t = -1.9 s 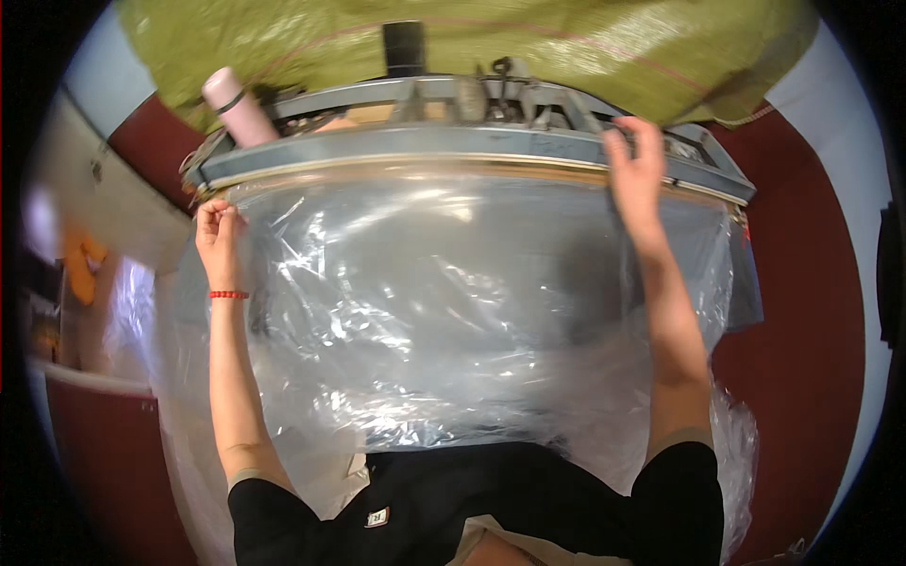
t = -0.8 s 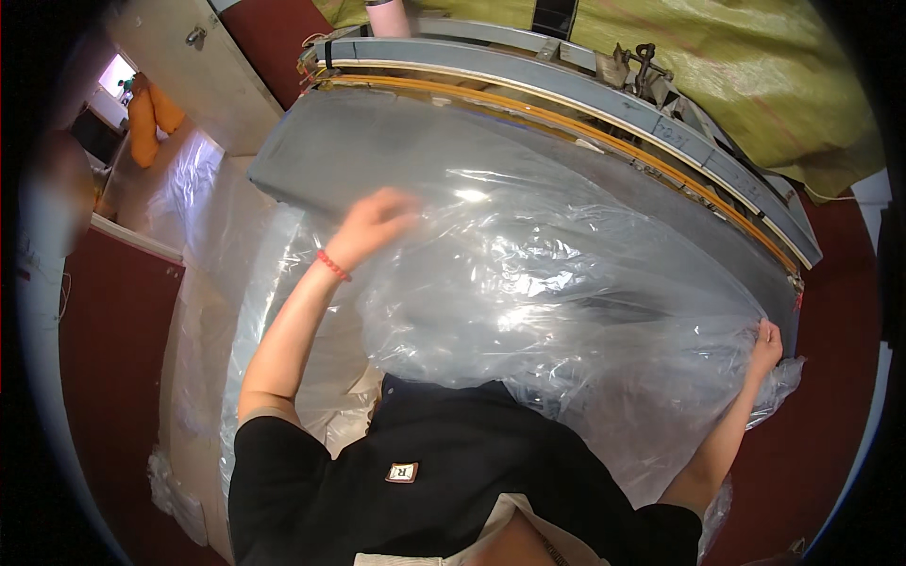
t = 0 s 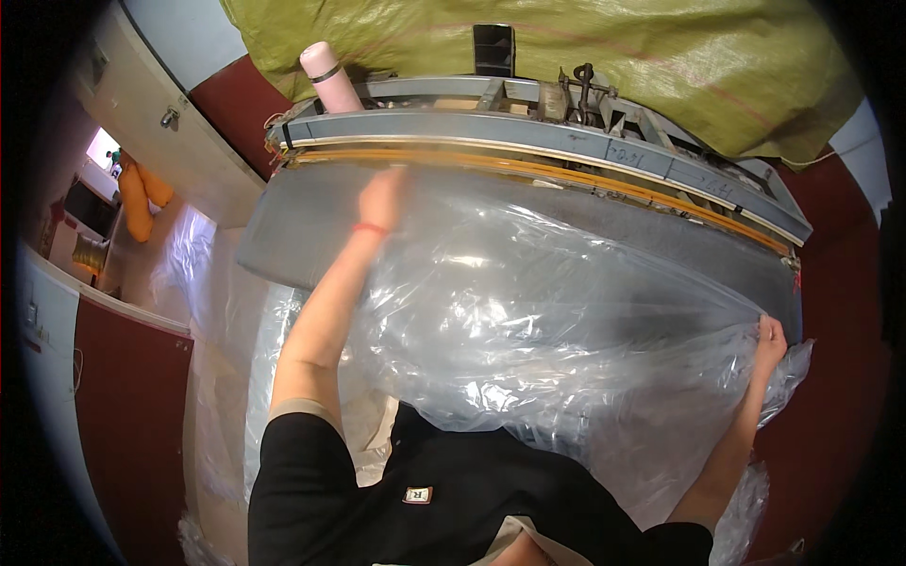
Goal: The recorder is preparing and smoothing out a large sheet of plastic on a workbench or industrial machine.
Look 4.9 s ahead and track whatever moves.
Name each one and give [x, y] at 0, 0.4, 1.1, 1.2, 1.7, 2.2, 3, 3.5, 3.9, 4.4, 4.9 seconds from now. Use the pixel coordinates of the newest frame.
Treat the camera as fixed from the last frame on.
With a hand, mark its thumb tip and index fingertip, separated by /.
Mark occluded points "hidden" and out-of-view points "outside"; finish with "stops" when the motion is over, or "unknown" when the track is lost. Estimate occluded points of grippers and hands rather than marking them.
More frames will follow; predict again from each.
large clear plastic sheet: [552, 325] [555, 327] [551, 307] [550, 304] [551, 306] [554, 326] [551, 358] [505, 312] [509, 319] [596, 362] [628, 373]
left hand: [408, 186]/[404, 182] [399, 171]/[401, 174] [370, 149]/[369, 156] [372, 150]/[369, 157] [350, 158]/[350, 162] [455, 212]/[449, 210] [384, 372]/[385, 370] [274, 212]/[264, 205] [284, 198]/[268, 193] [638, 331]/[649, 283] [627, 391]/[627, 376]
right hand: [766, 318]/[764, 320] [777, 302]/[772, 303] [748, 227]/[747, 233] [747, 227]/[749, 236] [754, 232]/[751, 238] [754, 383]/[751, 389] [720, 194]/[713, 194] [784, 286]/[784, 284] [794, 317]/[790, 324] [792, 315]/[790, 321] [793, 312]/[791, 316]

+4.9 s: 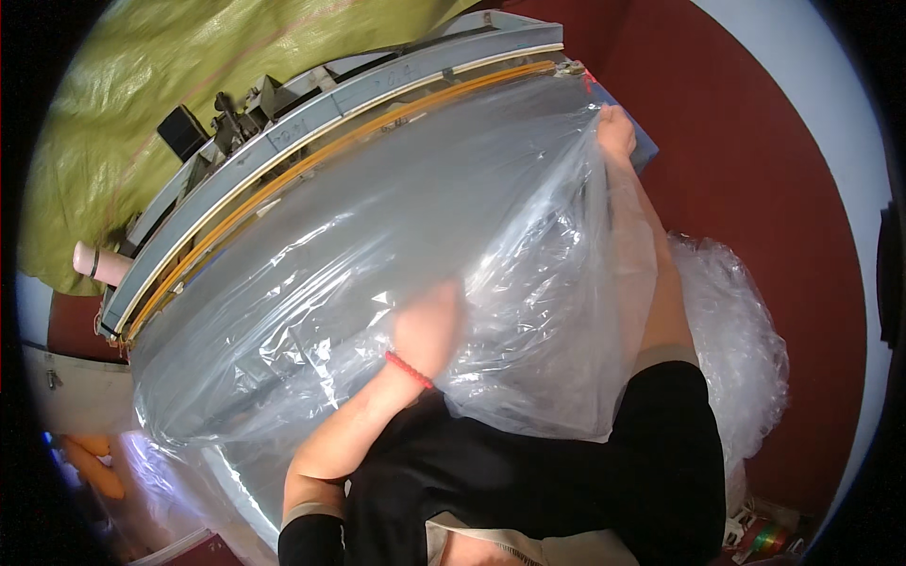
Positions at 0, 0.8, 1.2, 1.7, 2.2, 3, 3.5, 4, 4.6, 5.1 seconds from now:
large clear plastic sheet: [467, 290] [360, 336] [295, 363] [383, 327] [361, 334] [363, 295] [352, 275] [338, 314] [391, 313] [404, 313]
left hand: [466, 311]/[452, 300] [222, 455]/[214, 434] [89, 434]/[76, 418] [198, 373]/[190, 364] [207, 337]/[197, 329] [150, 315]/[157, 319] [147, 309]/[153, 316] [145, 329]/[143, 329] [251, 386]/[220, 355] [183, 387]/[170, 375]
right hand: [605, 108]/[608, 114] [611, 109]/[613, 112] [615, 106]/[618, 107] [616, 107]/[619, 111] [649, 104]/[642, 102] [557, 78]/[557, 81] [554, 68]/[556, 72] [368, 69]/[374, 53] [524, 122]/[533, 126] [579, 122]/[589, 127]

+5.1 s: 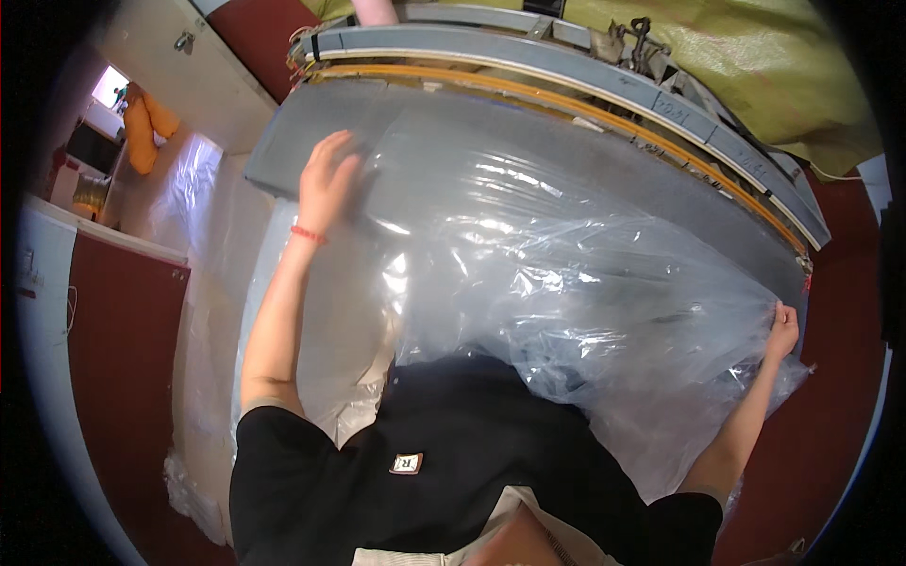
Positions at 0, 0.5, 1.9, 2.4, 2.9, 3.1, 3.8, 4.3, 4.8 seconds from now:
large clear plastic sheet: [552, 290] [545, 290] [565, 260] [588, 245] [590, 236] [589, 241] [750, 306] [690, 369] [676, 466]
left hand: [353, 162]/[349, 140] [365, 291]/[368, 266] [395, 125]/[389, 123] [373, 92]/[375, 97] [372, 70]/[372, 78] [354, 78]/[352, 78] [342, 219]/[343, 212] [566, 345]/[582, 331] [428, 264]/[433, 260]
right hand: [782, 303]/[782, 311] [782, 300]/[782, 309] [783, 303]/[782, 312] [790, 269]/[788, 270] [776, 228]/[777, 234] [786, 236]/[788, 239] [731, 405]/[733, 409] [659, 374]/[660, 379] [653, 554]/[651, 552]

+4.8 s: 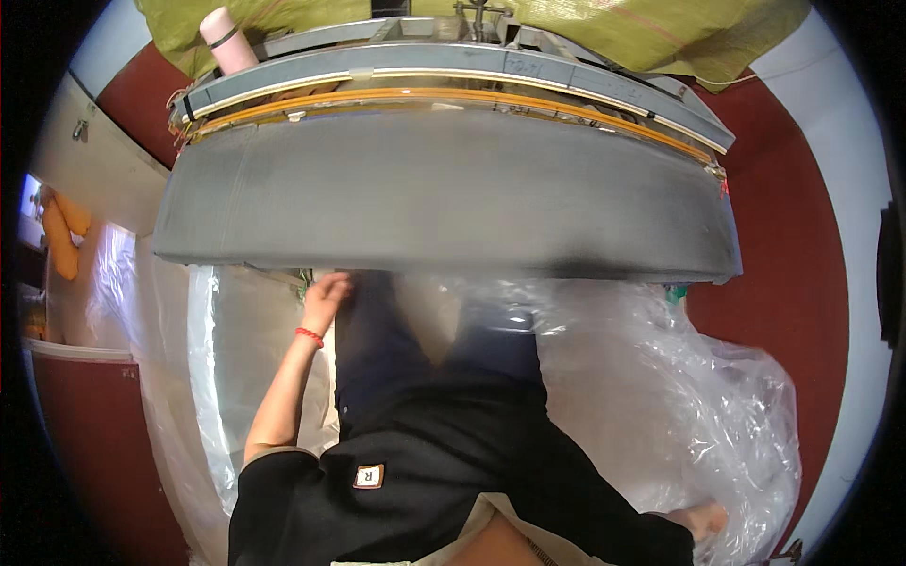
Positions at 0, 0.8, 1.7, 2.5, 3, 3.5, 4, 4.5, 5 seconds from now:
large clear plastic sheet: [658, 403] [628, 398] stops
large clear plastic sheet: [191, 368] [186, 371] [109, 384] [252, 297] [410, 320] [326, 243] [351, 248] [529, 157] [453, 165]
left hand: [343, 283]/[347, 277] [222, 295]/[215, 287] [250, 309]/[249, 300] [408, 192]/[394, 184] [332, 306]/[331, 282] [94, 188]/[91, 188] [202, 191]/[188, 179] [213, 172]/[195, 170] [187, 179]/[177, 172]
right hand: [676, 490]/[673, 489] [732, 359]/[731, 352] [376, 306]/[348, 271] [509, 310]/[482, 193] [723, 273]/[728, 282] [756, 259]/[749, 256] [735, 252]/[728, 256] [714, 153]/[719, 142] [691, 226]/[712, 219]

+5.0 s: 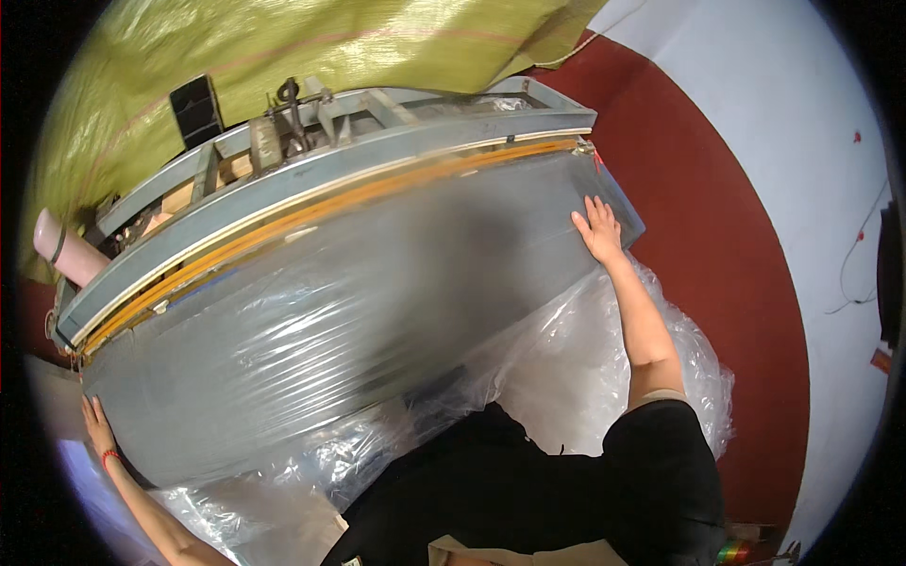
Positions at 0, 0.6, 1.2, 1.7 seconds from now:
large clear plastic sheet: [347, 347] [296, 376] [286, 397] [285, 399]
left hand: [95, 399]/[83, 393] outside outside outside
right hand: [575, 219]/[590, 199] [554, 149]/[558, 133] [497, 154]/[496, 131] [477, 164]/[476, 143]

